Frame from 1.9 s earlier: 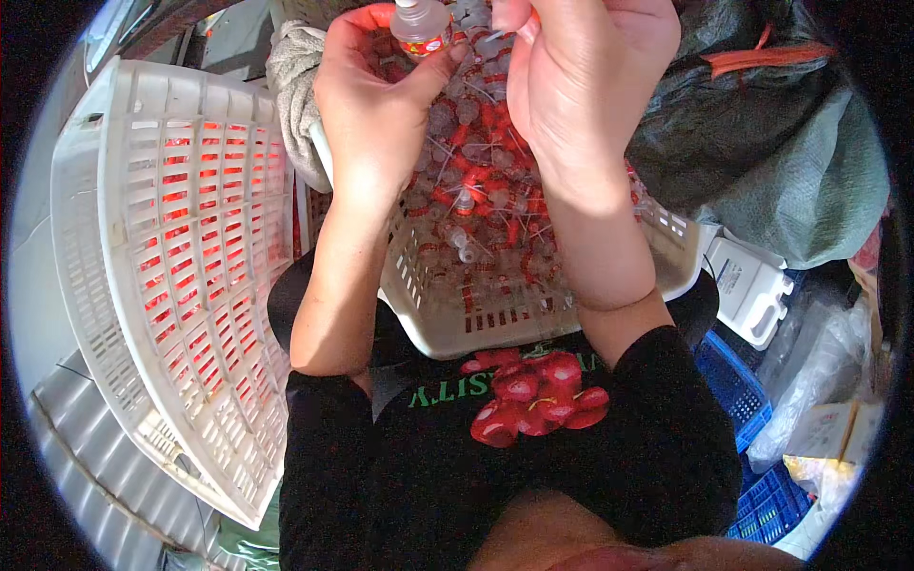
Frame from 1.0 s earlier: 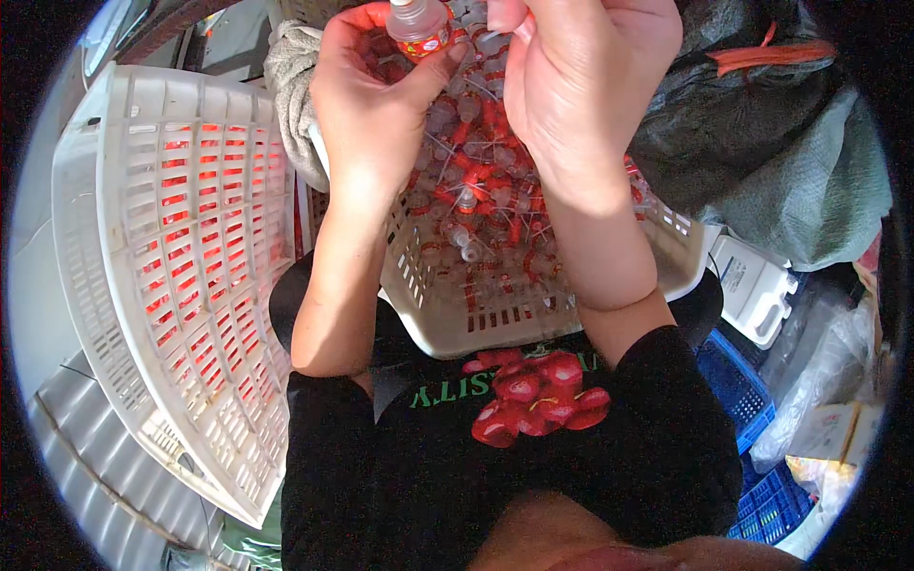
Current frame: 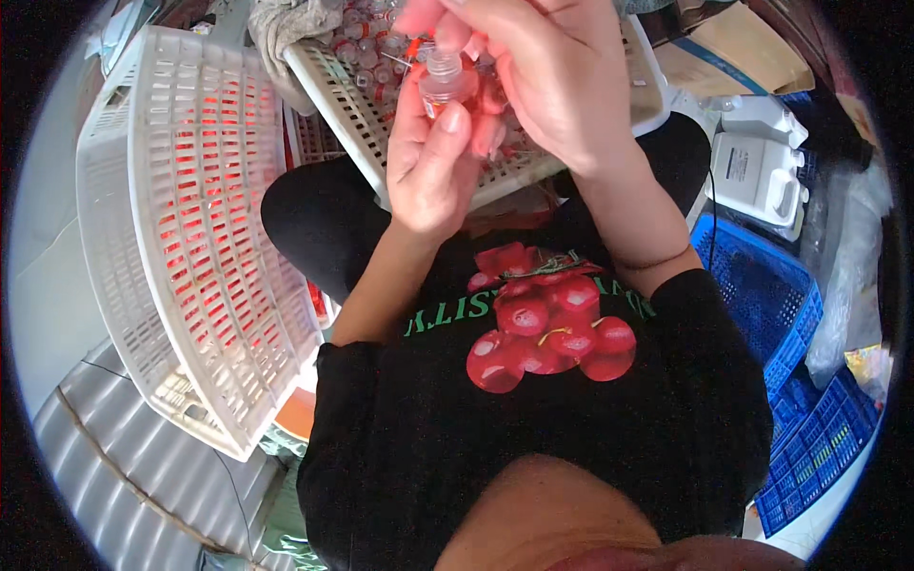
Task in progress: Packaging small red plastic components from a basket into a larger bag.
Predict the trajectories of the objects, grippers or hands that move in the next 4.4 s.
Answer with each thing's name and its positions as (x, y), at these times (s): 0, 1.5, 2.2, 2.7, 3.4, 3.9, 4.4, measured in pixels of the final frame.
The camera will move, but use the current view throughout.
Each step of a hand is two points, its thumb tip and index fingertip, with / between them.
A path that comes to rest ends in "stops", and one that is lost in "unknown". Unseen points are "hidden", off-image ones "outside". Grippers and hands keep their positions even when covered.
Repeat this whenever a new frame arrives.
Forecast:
small clear bottle with red label: (447, 86) (466, 84) (509, 108) (510, 100) (462, 84) hidden hidden
red spray cap with tube: hidden (496, 51) (515, 64) (527, 73) (483, 42) hidden hidden
left hand: (461, 115)/(463, 60) (504, 75)/(464, 52) (562, 125)/(546, 111) (581, 135)/(576, 118) (506, 86)/(482, 67) (108, 265)/(90, 268) (435, 107)/(443, 99)
right hand: outside (505, 9)/outside (506, 45)/(531, 59) (523, 42)/(487, 15) (483, 60)/(461, 21) (465, 54)/(452, 27) (508, 55)/(504, 51)

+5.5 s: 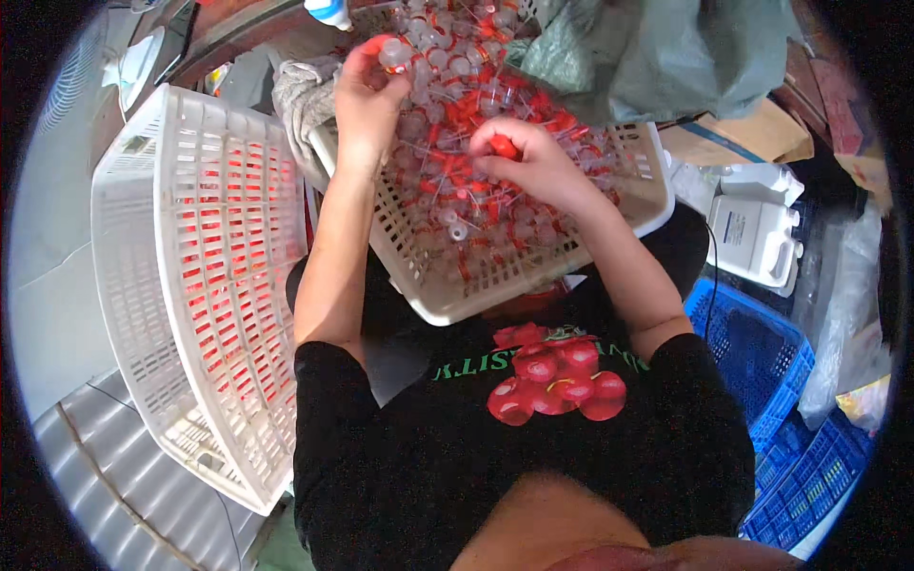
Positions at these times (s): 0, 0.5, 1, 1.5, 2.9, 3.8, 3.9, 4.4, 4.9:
small clear bottle with red label: (396, 57) (373, 45) (365, 46) (365, 43) (367, 45) (435, 132) (453, 174) (507, 285) (532, 303)
red spray cap with tube: (503, 147) outside outside hidden (392, 9) (492, 95) (513, 117) (571, 318) (604, 315)
left hand: (414, 71)/(395, 43) (391, 57)/(366, 39) (380, 58)/(356, 38) (374, 57)/(352, 37) (375, 59)/(351, 38) (451, 154)/(442, 105) (460, 204)/(461, 141) (520, 314)/(512, 244) (561, 303)/(548, 245)
right hand: (481, 168)/(474, 156) outside outside outside outside outside (516, 41)/(469, 14) (580, 276)/(545, 264) (564, 323)/(529, 304)

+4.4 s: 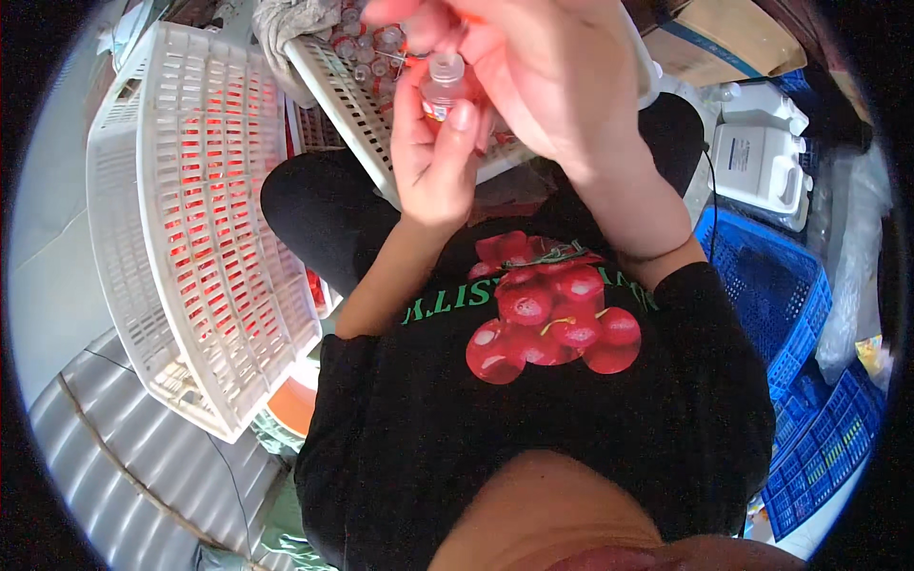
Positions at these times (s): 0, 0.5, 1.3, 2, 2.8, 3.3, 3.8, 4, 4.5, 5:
small clear bottle with red label: (447, 89) (471, 93) (423, 66) (275, 103) hidden hidden hidden hidden hidden hidden
red spray cap with tube: (471, 17) (506, 4) (427, 11) (279, 69) hidden hidden hidden hidden hidden hidden
small clear bottle with red label: hidden hidden hidden hidden hidden hidden hidden (433, 69) outside outside
red spray cap with tube: hidden hidden hidden hidden hidden hidden (448, 26) (460, 18) (463, 11) outside
left hand: (461, 110)/(452, 56) (502, 86)/(478, 33) (462, 69)/(478, 49) (286, 108)/(265, 96) (419, 110)/(415, 104) (439, 133)/(441, 129) (433, 120)/(433, 120) (435, 75)/(436, 69) outside outside
right hand: outside (452, 5)/(415, 3) outside (420, 56)/(430, 24) (494, 29)/(489, 25) (465, 29)/(465, 31) (458, 36)/(456, 24) (456, 37)/(452, 26) (432, 28)/(428, 28) outside

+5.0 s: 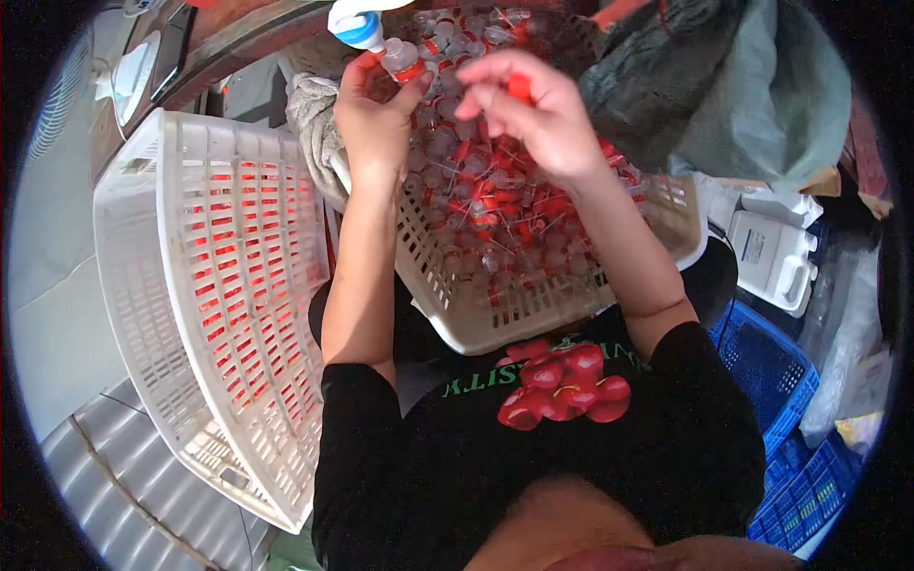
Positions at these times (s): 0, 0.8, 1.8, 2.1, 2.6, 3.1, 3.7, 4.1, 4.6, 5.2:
small clear bottle with red label: (403, 61) (396, 66) (397, 66) (396, 66) (394, 65) (513, 190) (576, 405) (578, 368) (567, 364) (568, 353)
red spray cap with tube: (520, 90) hidden (458, 34) (459, 37) (457, 32) (545, 173) (629, 410) (625, 404) (626, 410) (613, 405)
left hand: (427, 75)/(396, 52) (416, 80)/(381, 55) (413, 83)/(378, 54) (414, 84)/(378, 53) (406, 86)/(377, 52) (530, 214)/(504, 163) (563, 410)/(601, 340) (603, 375)/(598, 328) (613, 365)/(599, 340) (599, 362)/(593, 343)
right hand: (478, 95)/(461, 85) outside outside outside outside/(445, 20) (685, 114)/(634, 75) (602, 416)/(574, 409) (596, 417)/(569, 401) (575, 426)/(550, 419) (615, 405)/(602, 384)

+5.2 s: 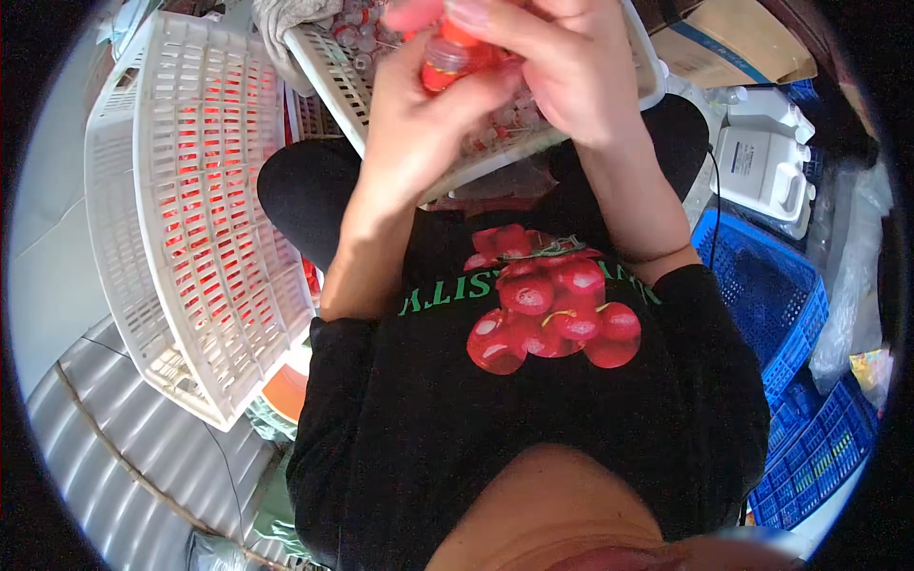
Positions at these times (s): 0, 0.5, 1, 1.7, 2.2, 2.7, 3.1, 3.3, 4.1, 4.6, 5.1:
small clear bottle with red label: (447, 63) (446, 41) (464, 43) (115, 263) hidden hidden hidden hidden hidden hidden hidden
red spray cap with tube: (461, 26) outside outside (109, 239) hidden hidden hidden hidden hidden hidden hidden
small clear bottle with red label: hidden hidden hidden hidden hidden hidden hidden (459, 60) outside outside outside
red spray cap with tube: hidden hidden hidden hidden hidden hidden (442, 10) (459, 6) outside outside hidden
left hand: (489, 72)/(478, 56) (496, 41)/(489, 38) (503, 59)/(503, 48) (110, 255)/(96, 267) (402, 54)/(401, 50) (440, 65)/(447, 51) (456, 89)/(457, 76) (457, 70)/(457, 60) outside outside outside
right hand: (455, 12)/outside outside (470, 2)/outside (420, 41)/(396, 21) outside (453, 29)/(443, 25) (445, 13)/(442, 3) (453, 20)/(453, 10) (437, 13)/(431, 2) outside outside

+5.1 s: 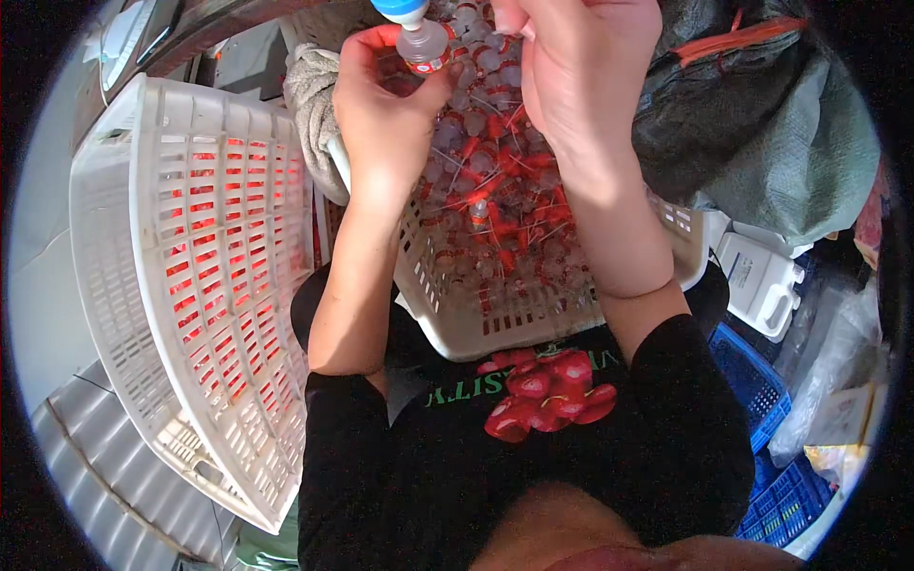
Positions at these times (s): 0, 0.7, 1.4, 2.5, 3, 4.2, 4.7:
small clear bottle with red label: (424, 47) (422, 48) (426, 46) (554, 297) (565, 375) (595, 426) (564, 322)
red spray cap with tube: hidden hidden hidden hidden hidden (635, 425) (608, 319)
left hand: (456, 65)/(411, 40) (441, 67)/(407, 36) (446, 66)/(411, 36) (568, 332)/(565, 261) (564, 398)/(577, 342) (603, 442)/(619, 407) (599, 320)/(588, 291)
right hand: outside outside outside (667, 369)/(655, 350) (640, 496)/(624, 496) (654, 448)/(640, 420) (615, 368)/(628, 345)

